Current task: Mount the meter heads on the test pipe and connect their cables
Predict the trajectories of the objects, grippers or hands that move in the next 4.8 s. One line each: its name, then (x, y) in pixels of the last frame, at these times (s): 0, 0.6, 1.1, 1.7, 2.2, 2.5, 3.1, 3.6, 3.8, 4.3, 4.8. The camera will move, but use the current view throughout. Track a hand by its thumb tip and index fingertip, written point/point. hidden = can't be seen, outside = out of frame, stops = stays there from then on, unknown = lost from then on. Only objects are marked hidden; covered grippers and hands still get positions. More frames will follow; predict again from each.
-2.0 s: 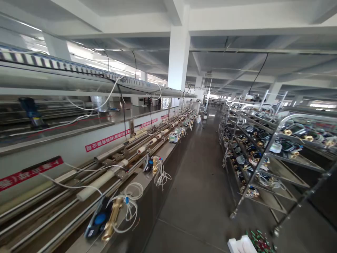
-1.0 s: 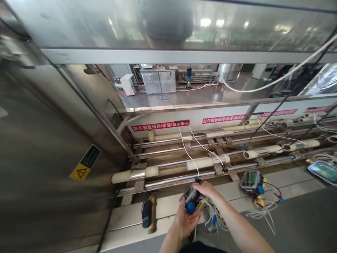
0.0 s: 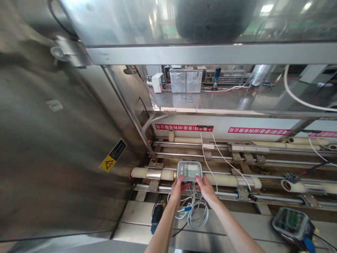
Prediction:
meter head with cables: (190, 171) (186, 171) (186, 172) (187, 171) (183, 167) stops
meter head with cables: (291, 223) (291, 223) (291, 223) (291, 223) (289, 220) (287, 218) (286, 181) (275, 174) (273, 174) (270, 174) (273, 175)
cream pipe section with metal sleeve: (233, 181) (228, 179) (225, 180) (225, 178) (226, 174) stops
cream pipe section with metal sleeve: (311, 187) (311, 187) (311, 187) (311, 187) (311, 187) (311, 187) (311, 187) (311, 187) (311, 187) (306, 182) (302, 182)
right hand: (198, 176)/(196, 178) (250, 176)/(258, 176) (253, 177)/(251, 183) (253, 182)/(253, 182) (304, 208)/(310, 224) (297, 210)/(302, 221) (305, 187)/(294, 185) (294, 179)/(283, 178) (296, 184)/(284, 181) outside outside

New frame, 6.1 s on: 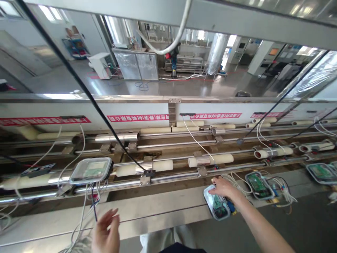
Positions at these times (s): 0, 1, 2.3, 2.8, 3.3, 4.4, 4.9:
meter head with cables: (216, 202) (184, 184) (192, 159) (188, 159) (185, 160) (181, 155) (181, 155)
cream pipe section with metal sleeve: (211, 160) (211, 160) (227, 159) (225, 159) (220, 159) (218, 155) (218, 155)
left hand: (118, 215)/(113, 212) (182, 195)/(186, 191) (188, 164)/(189, 166) (183, 164)/(185, 166) (180, 164)/(181, 167) (182, 184)/(176, 184) (272, 192)/(270, 202)
right hand: (211, 191)/(214, 185) (198, 181)/(196, 183) (238, 162)/(239, 153) (237, 162)/(238, 154) (232, 162)/(233, 153) (268, 169)/(267, 167) (259, 173)/(267, 176)

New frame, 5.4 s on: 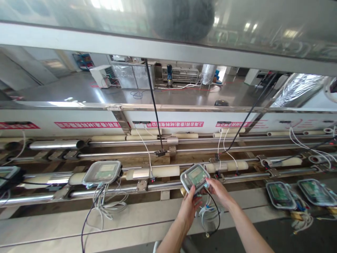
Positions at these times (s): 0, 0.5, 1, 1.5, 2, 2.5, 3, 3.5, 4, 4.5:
meter head with cables: (195, 179) (198, 165) (190, 166) (189, 164) (187, 160) stops
meter head with cables: (280, 195) (280, 195) (280, 195) (280, 195) (280, 195) (280, 195) (267, 185) (260, 158) (254, 157) (255, 156)
cream pipe section with metal sleeve: (283, 162) (283, 162) (283, 162) (283, 162) (283, 162) (283, 162) (283, 162) (283, 162) (283, 162) (273, 160)
left hand: (194, 187)/(197, 189) (193, 170)/(194, 172) (187, 169)/(187, 171) (188, 168)/(186, 170) (185, 174)/(178, 175) (232, 194)/(218, 193) (290, 194)/(284, 202) (270, 160)/(264, 163) (258, 160)/(254, 162) (257, 160)/(256, 160)
right hand: (206, 179)/(202, 184) (205, 171)/(203, 171) (211, 171)/(208, 168) (243, 163)/(243, 168) (259, 178)/(256, 175) (286, 176)/(288, 186) (283, 177)/(278, 180) (273, 159)/(268, 160) (272, 163)/(264, 163) (297, 158)/(296, 163)

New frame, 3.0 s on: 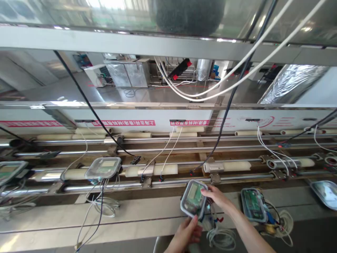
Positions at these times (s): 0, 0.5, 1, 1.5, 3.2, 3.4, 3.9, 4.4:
meter head with cables: (194, 199) (196, 165) (191, 164) (188, 163) (187, 160) stops
meter head with cables: (254, 204) (254, 204) (254, 204) (254, 204) (255, 202) (261, 199) (279, 159) (267, 157)
left hand: (195, 216)/(199, 223) (191, 170)/(192, 173) (186, 169)/(186, 170) (185, 169)/(185, 169) (256, 215)/(260, 226) (264, 209)/(270, 217) (286, 169)/(277, 170) (264, 162)/(262, 163)
right hand: (202, 192)/(201, 194) (201, 168)/(201, 169) (198, 173)/(196, 173) (247, 166)/(247, 172) (254, 189)/(260, 191) (266, 188)/(267, 190) (290, 161)/(280, 164) (279, 158)/(266, 161)

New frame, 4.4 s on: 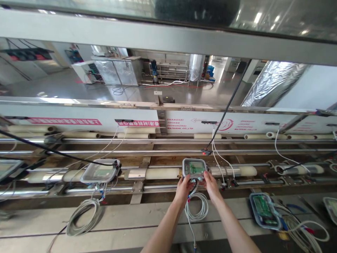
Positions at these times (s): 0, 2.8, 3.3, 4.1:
meter head with cables: (194, 169) (193, 162) stops
meter head with cables: (265, 211) (266, 204) (273, 165) (263, 161)
left hand: (190, 174)/(190, 175) (277, 214)/(286, 231) (287, 175)/(280, 179) (265, 168)/(264, 167)

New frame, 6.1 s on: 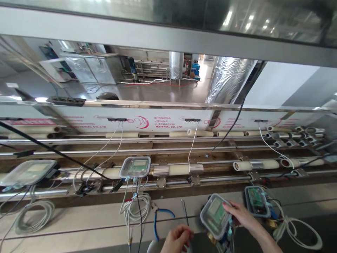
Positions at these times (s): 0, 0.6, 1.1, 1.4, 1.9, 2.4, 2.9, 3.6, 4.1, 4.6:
meter head with cables: (216, 216) (223, 164) (218, 161) stops
meter head with cables: (257, 202) (257, 202) (257, 202) (257, 202) (257, 202) (257, 202) (257, 202) (257, 202) (264, 202) (312, 209)
cream pipe section with metal sleeve: (256, 165) (256, 165) (256, 165) (256, 165) (254, 164) (254, 164) (241, 164) (247, 163) stops
left hand: (191, 231)/(192, 235) (218, 195)/(218, 193) (214, 172)/(209, 173) (215, 163)/(215, 170) (215, 164)/(213, 172) (214, 164)/(213, 172) (214, 164)/(213, 172) (220, 206)/(214, 205) (259, 224)/(250, 223) outside/(335, 225)
right hand: (225, 205)/(222, 207) (232, 165)/(229, 168) (229, 161)/(223, 162) (229, 162)/(224, 161) (270, 159)/(278, 164) (269, 160)/(276, 165) (264, 161)/(267, 165) (266, 183)/(268, 186) (278, 185)/(274, 185) outside/(324, 202)

